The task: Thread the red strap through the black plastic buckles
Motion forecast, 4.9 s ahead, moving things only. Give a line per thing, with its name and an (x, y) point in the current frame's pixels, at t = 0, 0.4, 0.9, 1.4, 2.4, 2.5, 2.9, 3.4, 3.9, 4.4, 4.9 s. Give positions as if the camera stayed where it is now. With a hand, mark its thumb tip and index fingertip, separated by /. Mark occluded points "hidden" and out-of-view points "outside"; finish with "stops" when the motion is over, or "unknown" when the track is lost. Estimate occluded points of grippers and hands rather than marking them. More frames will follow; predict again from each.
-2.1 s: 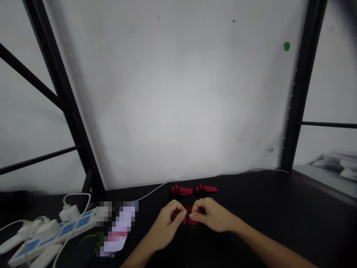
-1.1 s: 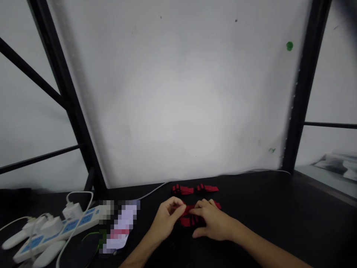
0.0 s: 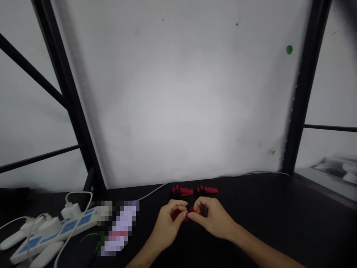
red strap with black buckles: (188, 214) (188, 210) (196, 225) (193, 224) (184, 213) (182, 213) (185, 215) (185, 211) (205, 183) (206, 188) (206, 188)
left hand: (188, 213)/(190, 206) (190, 216)/(192, 204) (196, 231)/(196, 217) (190, 220)/(192, 216) (189, 220)/(188, 206) (190, 221)/(191, 203) (191, 225)/(192, 207) (189, 217)/(190, 205) (198, 188)/(200, 186) (188, 204)/(189, 202) (178, 213)/(177, 209)
right hand: (190, 215)/(194, 214) (193, 204)/(200, 210) (197, 225)/(198, 222) (192, 216)/(194, 221) (188, 217)/(193, 222) (189, 213)/(193, 222) (190, 212)/(197, 220) (194, 207)/(194, 206) (209, 182)/(208, 182) (213, 195)/(213, 191) (211, 204)/(213, 205)

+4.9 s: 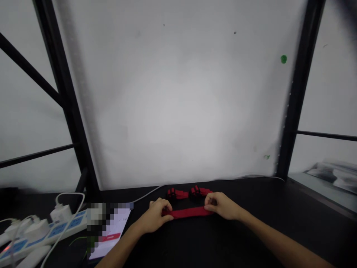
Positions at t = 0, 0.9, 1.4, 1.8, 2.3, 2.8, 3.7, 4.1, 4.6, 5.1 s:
red strap: (189, 213) (160, 226) (177, 218) (180, 219) (185, 221) (189, 227) (190, 219) (193, 222) (202, 224) (187, 232)
black plastic buckle: hidden hidden (190, 208) (191, 212) (189, 217) hidden hidden (189, 221) (210, 222) hidden
left hand: (171, 217)/(171, 212) (189, 226)/(192, 219) (186, 221)/(187, 215) (188, 222)/(188, 209) (191, 230)/(192, 218) (191, 245)/(191, 227) (195, 232)/(194, 219) (191, 232)/(190, 219) outside/(168, 244) (172, 241)/(174, 225)
right hand: (205, 207)/(207, 209) (216, 249)/(226, 242) (191, 206)/(190, 206) (189, 210)/(190, 211) (189, 216)/(190, 210) (195, 232)/(194, 230) (188, 222)/(190, 215) (197, 217)/(204, 223) (223, 217)/(225, 214) (189, 240)/(186, 230)

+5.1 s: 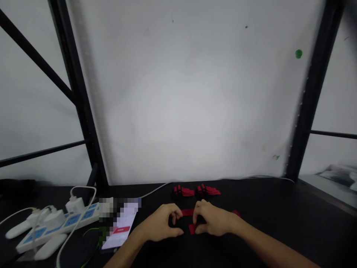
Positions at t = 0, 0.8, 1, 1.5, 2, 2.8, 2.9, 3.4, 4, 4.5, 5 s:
red strap: (195, 228) (193, 222) (193, 218) (192, 223) (192, 211) (186, 211) (190, 211) (198, 220) (196, 224) (186, 208) (187, 209)
left hand: (180, 236)/(182, 220) (195, 232)/(201, 221) (191, 219)/(190, 217) (185, 205)/(184, 215) (189, 210)/(189, 209) (190, 215)/(192, 204) (193, 223)/(195, 206) (193, 218)/(194, 204) (194, 215)/(200, 216) (192, 219)/(189, 204) (189, 214)/(190, 200)
right hand: (197, 235)/(194, 225) (196, 221)/(199, 227) (193, 218)/(198, 225) (199, 239)/(195, 220) (196, 222)/(194, 210) (193, 213)/(198, 216) (192, 212)/(198, 219) (203, 224)/(202, 216) (194, 214)/(196, 217) (192, 209)/(193, 215) (195, 208)/(197, 209)

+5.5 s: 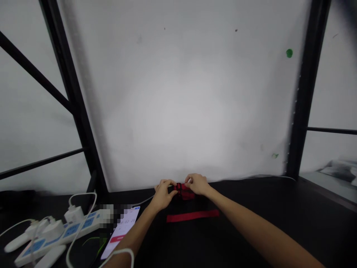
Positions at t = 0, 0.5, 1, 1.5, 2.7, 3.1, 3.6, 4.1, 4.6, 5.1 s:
red strap: (192, 216) (192, 216) (192, 220) (181, 220) (189, 219) (191, 220) (189, 223) (193, 226) (199, 227) (197, 227)
left hand: (175, 192)/(176, 187) (175, 196)/(178, 192) (202, 223)/(201, 216) (196, 222)/(198, 217) (191, 216)/(190, 219) (192, 217)/(191, 219) (201, 235)/(202, 221) (199, 235)/(203, 226) (201, 247)/(203, 232) (204, 239)/(201, 229)
right hand: (186, 185)/(185, 185) (190, 191)/(189, 187) (203, 219)/(202, 216) outside/(232, 253) (201, 214)/(196, 209) (202, 215)/(198, 212) (201, 220)/(200, 216) (200, 223)/(201, 217) (205, 233)/(205, 230) (198, 224)/(198, 226)

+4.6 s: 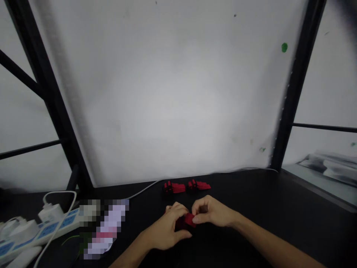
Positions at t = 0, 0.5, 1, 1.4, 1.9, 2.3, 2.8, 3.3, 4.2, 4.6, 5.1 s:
red strap: (188, 220) (186, 219) (186, 212) (191, 219) (199, 210) (195, 213) (196, 211) (191, 207) (188, 207) (184, 216) (184, 210)
black plastic buckle: hidden hidden (186, 211) (189, 219) (209, 203) hidden hidden hidden hidden hidden hidden
black plastic buckle: hidden hidden hidden hidden hidden hidden hidden (180, 208) (182, 207) (187, 216) (187, 208)
left hand: (189, 238)/(192, 224) (192, 231)/(190, 221) (190, 220)/(191, 210) (186, 235)/(188, 211) (180, 256)/(183, 238) (167, 237)/(174, 220) (171, 227)/(167, 221) (181, 215)/(181, 205) (181, 202)/(178, 213) (176, 198)/(175, 206) (183, 207)/(183, 206)
right hand: (194, 225)/(194, 222) (187, 217)/(188, 219) (191, 209)/(192, 211) (200, 214)/(205, 214) (213, 195)/(212, 194) (186, 229)/(182, 219) (187, 221)/(185, 215) (187, 213)/(186, 207) (181, 218)/(179, 204) (187, 236)/(183, 214) (183, 224)/(184, 203)

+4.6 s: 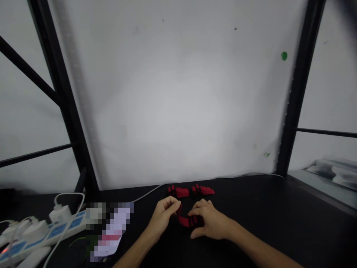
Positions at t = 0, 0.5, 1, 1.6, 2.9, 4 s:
red strap: (189, 220) (189, 214) (186, 209) (190, 206) (185, 209) (193, 203)
black plastic buckle: (191, 221) (192, 213) hidden hidden hidden hidden
left hand: (181, 202)/(180, 210) (188, 211)/(188, 210) (186, 207)/(185, 202) (188, 214)/(188, 202) (185, 204)/(187, 201) (185, 211)/(189, 197)
right hand: (192, 241)/(187, 218) (188, 229)/(188, 207) (188, 214)/(193, 208) (197, 200)/(202, 202) (193, 209)/(191, 211) (196, 199)/(197, 199)

